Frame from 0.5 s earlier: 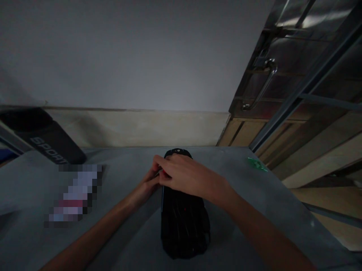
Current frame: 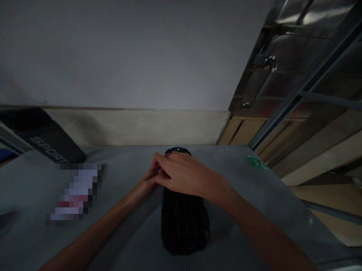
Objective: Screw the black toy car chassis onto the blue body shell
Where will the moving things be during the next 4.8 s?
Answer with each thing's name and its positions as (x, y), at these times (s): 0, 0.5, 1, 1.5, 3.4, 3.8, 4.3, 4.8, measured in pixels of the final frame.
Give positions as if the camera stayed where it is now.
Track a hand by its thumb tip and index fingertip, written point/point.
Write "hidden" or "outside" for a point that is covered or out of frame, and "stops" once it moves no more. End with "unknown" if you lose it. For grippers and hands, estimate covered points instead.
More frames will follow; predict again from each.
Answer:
black toy car chassis: (183, 204) (184, 206) (184, 204) (183, 204) (183, 204) (183, 204) (184, 201) (183, 196)
small red-handled screwdriver: hidden hidden hidden hidden hidden hidden (170, 170) (212, 156)
left hand: (167, 176)/(168, 163) (167, 177)/(167, 169) (168, 176)/(167, 170) (167, 175)/(167, 169) (167, 176)/(168, 167) (168, 175)/(168, 166) (169, 175)/(169, 162) (168, 174)/(168, 159)
right hand: (156, 172)/(156, 168) (155, 173)/(156, 173) (157, 172)/(155, 172) (156, 170)/(156, 173) (159, 168)/(158, 165) (156, 169)/(155, 166) (170, 171)/(166, 177) (204, 148)/(201, 150)

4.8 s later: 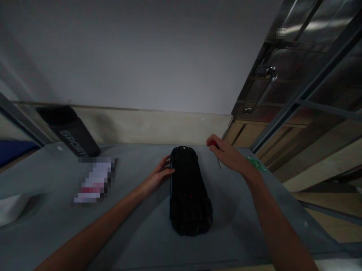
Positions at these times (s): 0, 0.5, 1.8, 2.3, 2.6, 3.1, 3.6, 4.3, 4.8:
black toy car chassis: (188, 189) (189, 187) (190, 187) (189, 188) (189, 187) (189, 187) (189, 189) (189, 195) (204, 186)
small red-handled screwdriver: (216, 154) (212, 171) (213, 173) hidden hidden hidden hidden (214, 175) (214, 175)
right hand: (209, 147)/(206, 149) (207, 165)/(206, 164) (208, 158)/(205, 161) (197, 150)/(195, 150) (188, 146)/(184, 149) (193, 144)/(187, 146) (193, 143)/(187, 143) (169, 190)/(165, 160) (202, 171)/(197, 160)

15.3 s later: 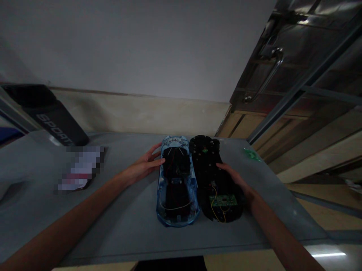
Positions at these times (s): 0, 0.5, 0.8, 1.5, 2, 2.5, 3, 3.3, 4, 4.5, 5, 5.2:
black toy car chassis: (214, 178) (214, 178) (214, 178) (214, 178) (215, 178) (221, 177) (231, 177) (231, 177) (196, 175) (179, 179) stops
blue toy car body shell: (177, 181) (177, 180) (177, 180) (177, 180) (177, 180) (177, 179) (177, 179) (179, 179) (177, 180) (168, 186) hidden hidden

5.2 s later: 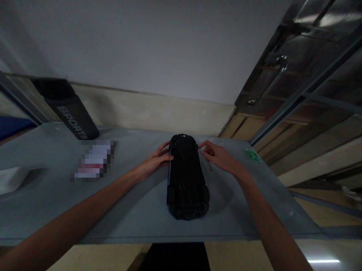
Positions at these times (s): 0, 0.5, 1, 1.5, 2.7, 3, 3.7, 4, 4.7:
right hand: (202, 152)/(198, 150) (203, 165)/(203, 168) (203, 160)/(204, 162) (201, 164)/(203, 165) (200, 163)/(202, 165) (199, 160)/(201, 163) (203, 156)/(204, 160) (218, 158)/(221, 161) (219, 166)/(220, 167)

